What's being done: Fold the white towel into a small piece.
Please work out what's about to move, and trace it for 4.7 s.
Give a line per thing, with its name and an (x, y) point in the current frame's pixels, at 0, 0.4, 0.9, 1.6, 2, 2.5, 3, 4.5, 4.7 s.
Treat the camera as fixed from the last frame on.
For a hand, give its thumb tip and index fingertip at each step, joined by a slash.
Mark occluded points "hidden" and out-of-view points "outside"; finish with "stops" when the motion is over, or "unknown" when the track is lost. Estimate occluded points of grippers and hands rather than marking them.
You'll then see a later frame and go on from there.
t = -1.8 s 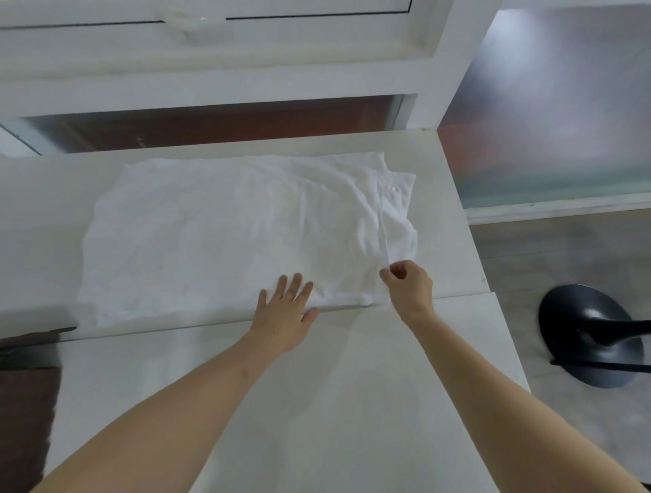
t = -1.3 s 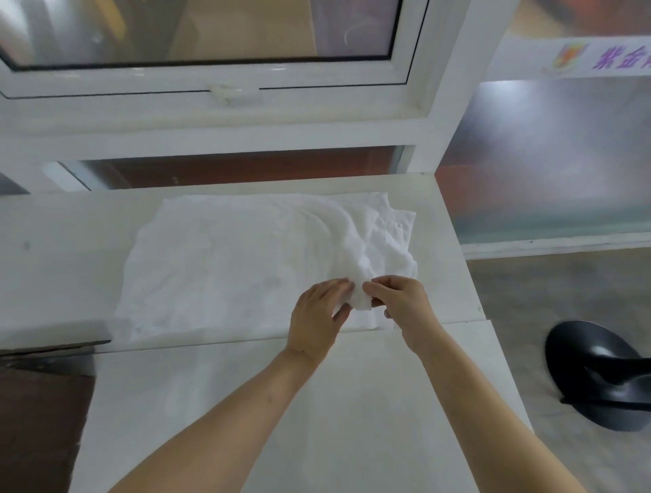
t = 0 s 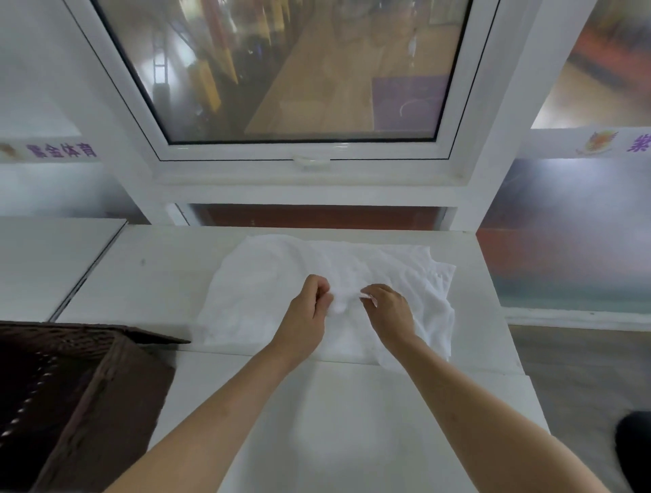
white towel: (310, 295) (293, 313) (251, 350) (275, 396) (260, 325) (242, 492) outside outside outside
left hand: (327, 293)/(328, 298) (269, 285)/(267, 278) (108, 312)/(107, 319) (81, 236)/(83, 265) outside/(19, 201) (0, 489)/outside outside (228, 419)/(225, 432) (232, 411)/(232, 420)
right hand: (368, 298)/(364, 295) (358, 331)/(354, 336) (380, 349)/(389, 357) (405, 257)/(406, 279) (439, 209)/(431, 237) outside outside (368, 413)/(367, 419) (368, 405)/(369, 414)

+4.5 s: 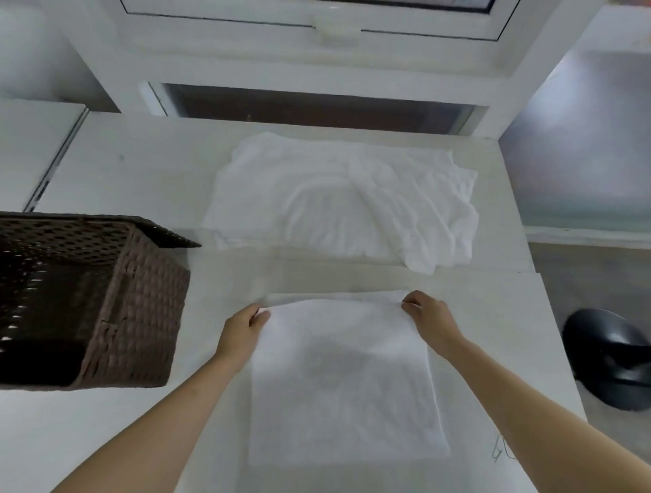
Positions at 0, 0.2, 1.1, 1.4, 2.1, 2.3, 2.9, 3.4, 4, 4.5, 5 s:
white towel: (344, 378) (345, 376) (341, 366) (343, 367) (343, 364) (345, 370) (351, 415) (353, 386) (349, 380) (350, 392) (370, 409)
left hand: (264, 314)/(262, 326) (266, 307)/(265, 316) (274, 315)/(271, 302) (314, 370)/(316, 341) (291, 419)/(292, 413) (289, 448)/(287, 432) (268, 413)/(268, 404) (280, 335)/(281, 323) (329, 400)/(331, 367) (317, 375)/(296, 357) (353, 369)/(356, 350)
right hand: (407, 305)/(406, 310) (403, 299)/(403, 306) (396, 312)/(399, 295) (373, 357)/(373, 328) (404, 426)/(401, 410) (409, 460)/(411, 430) (437, 420)/(439, 422) (436, 360)/(439, 353) (376, 404)/(377, 365) (378, 401)/(372, 375) (388, 352)/(392, 342)

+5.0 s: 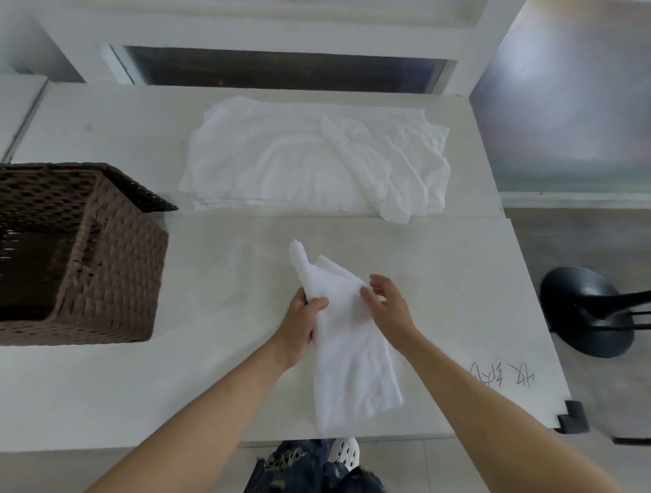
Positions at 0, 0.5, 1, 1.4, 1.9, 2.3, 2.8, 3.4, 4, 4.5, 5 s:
white towel: (348, 341) (334, 249) (337, 286) (330, 319) (329, 306) (330, 309) (320, 311) (230, 306) (213, 304) (201, 303) (201, 303)
left hand: (328, 301)/(331, 286) (310, 219)/(319, 212) (304, 323)/(306, 312) (300, 346)/(298, 348) (294, 296)/(287, 284) (322, 314)/(318, 285) (307, 311)/(305, 283) (209, 331)/(183, 315) (212, 322)/(191, 307) (289, 253)/(283, 237) (291, 261)/(290, 240)
right hand: (364, 289)/(368, 282) (372, 216)/(365, 214) (375, 314)/(371, 303) (373, 337)/(380, 346) (362, 293)/(365, 294) (343, 313)/(348, 285) (339, 321)/(340, 295) (247, 329)/(250, 302) (256, 297)/(247, 281) (346, 233)/(345, 225) (374, 197)/(380, 199)

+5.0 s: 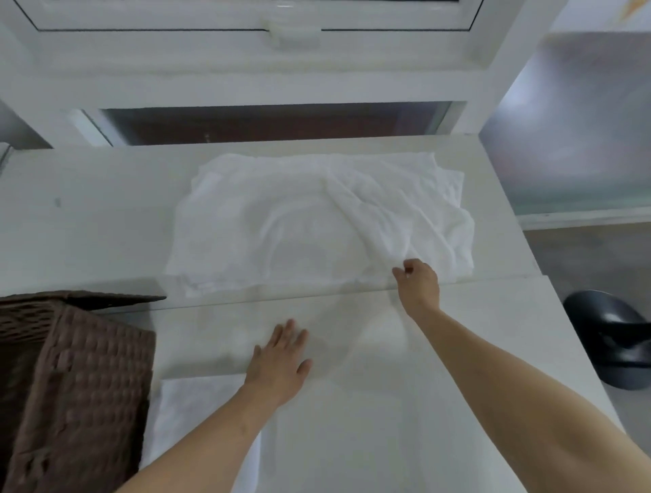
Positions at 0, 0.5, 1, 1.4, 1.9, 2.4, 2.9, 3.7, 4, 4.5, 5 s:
white towel: (310, 222) (298, 229) (319, 253) (338, 265) (377, 300) (464, 325) (501, 198) outside outside (423, 463) (400, 427)
left hand: (307, 357)/(303, 327) (333, 331)/(312, 299) (360, 340)/(378, 320) (393, 358)/(421, 334) unknown
right hand: (397, 269)/(403, 269) (382, 265)/(391, 277) (426, 290)/(427, 276) (425, 300)/(423, 277) outside unknown

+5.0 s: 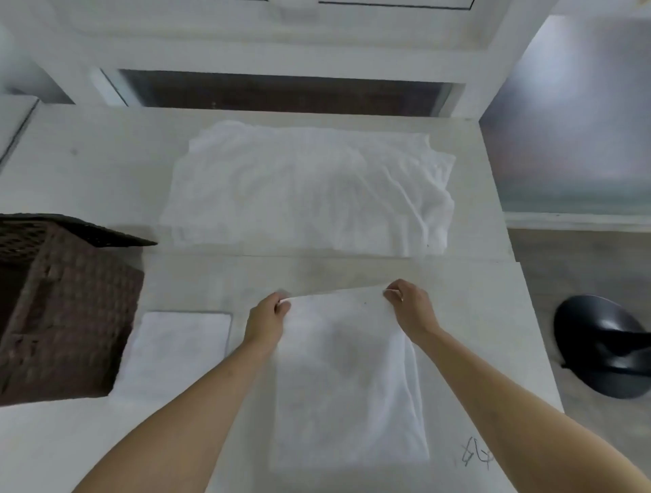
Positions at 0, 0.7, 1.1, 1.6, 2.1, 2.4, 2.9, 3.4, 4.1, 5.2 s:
white towel: (348, 378) (349, 367) (351, 368) (352, 369) (350, 368) (352, 374) (352, 378) (345, 411) (345, 381) (348, 374)
left hand: (284, 303)/(289, 304) (286, 294)/(278, 286) (314, 359)/(315, 335) (331, 392)/(326, 353) (307, 445)/(330, 423) (309, 462)/(325, 432) (299, 454)/(305, 442) (282, 421)/(288, 424) (285, 348)/(279, 321) (313, 365)/(291, 343)
right hand: (389, 294)/(388, 298) (385, 288)/(391, 280) (394, 343)/(397, 330) (414, 364)/(414, 372) (402, 433)/(401, 426) (413, 460)/(413, 455) (408, 473)/(407, 441) (412, 452)/(417, 456) (397, 348)/(402, 351) (376, 359)/(382, 356)

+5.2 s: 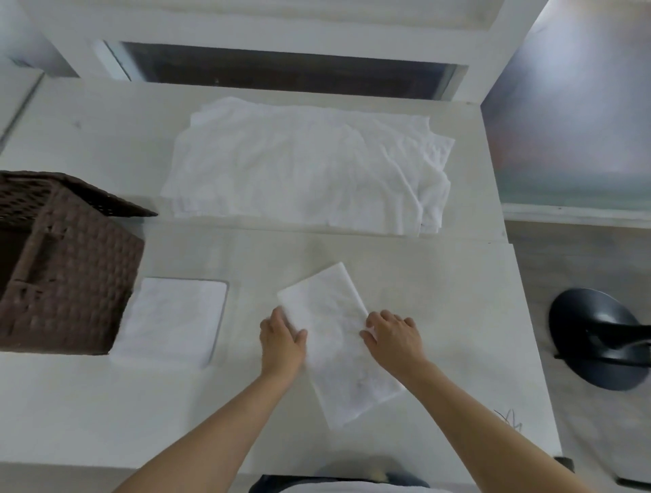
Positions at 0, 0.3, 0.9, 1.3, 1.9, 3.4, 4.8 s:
white towel: (338, 344) (340, 349) (333, 340) (333, 272) (334, 338) (310, 333) (270, 334)
left hand: (305, 334)/(285, 313) (313, 326)/(303, 323) (313, 312)/(314, 301) (300, 265)/(292, 277) (299, 351)/(298, 343) (299, 339)/(299, 309) (314, 249)/(313, 238)
right hand: (365, 329)/(372, 328) (363, 339)/(371, 329) (352, 294)/(347, 306) (369, 257)/(366, 256) (366, 348)/(379, 361) (319, 351)/(325, 313) (385, 227)/(390, 217)

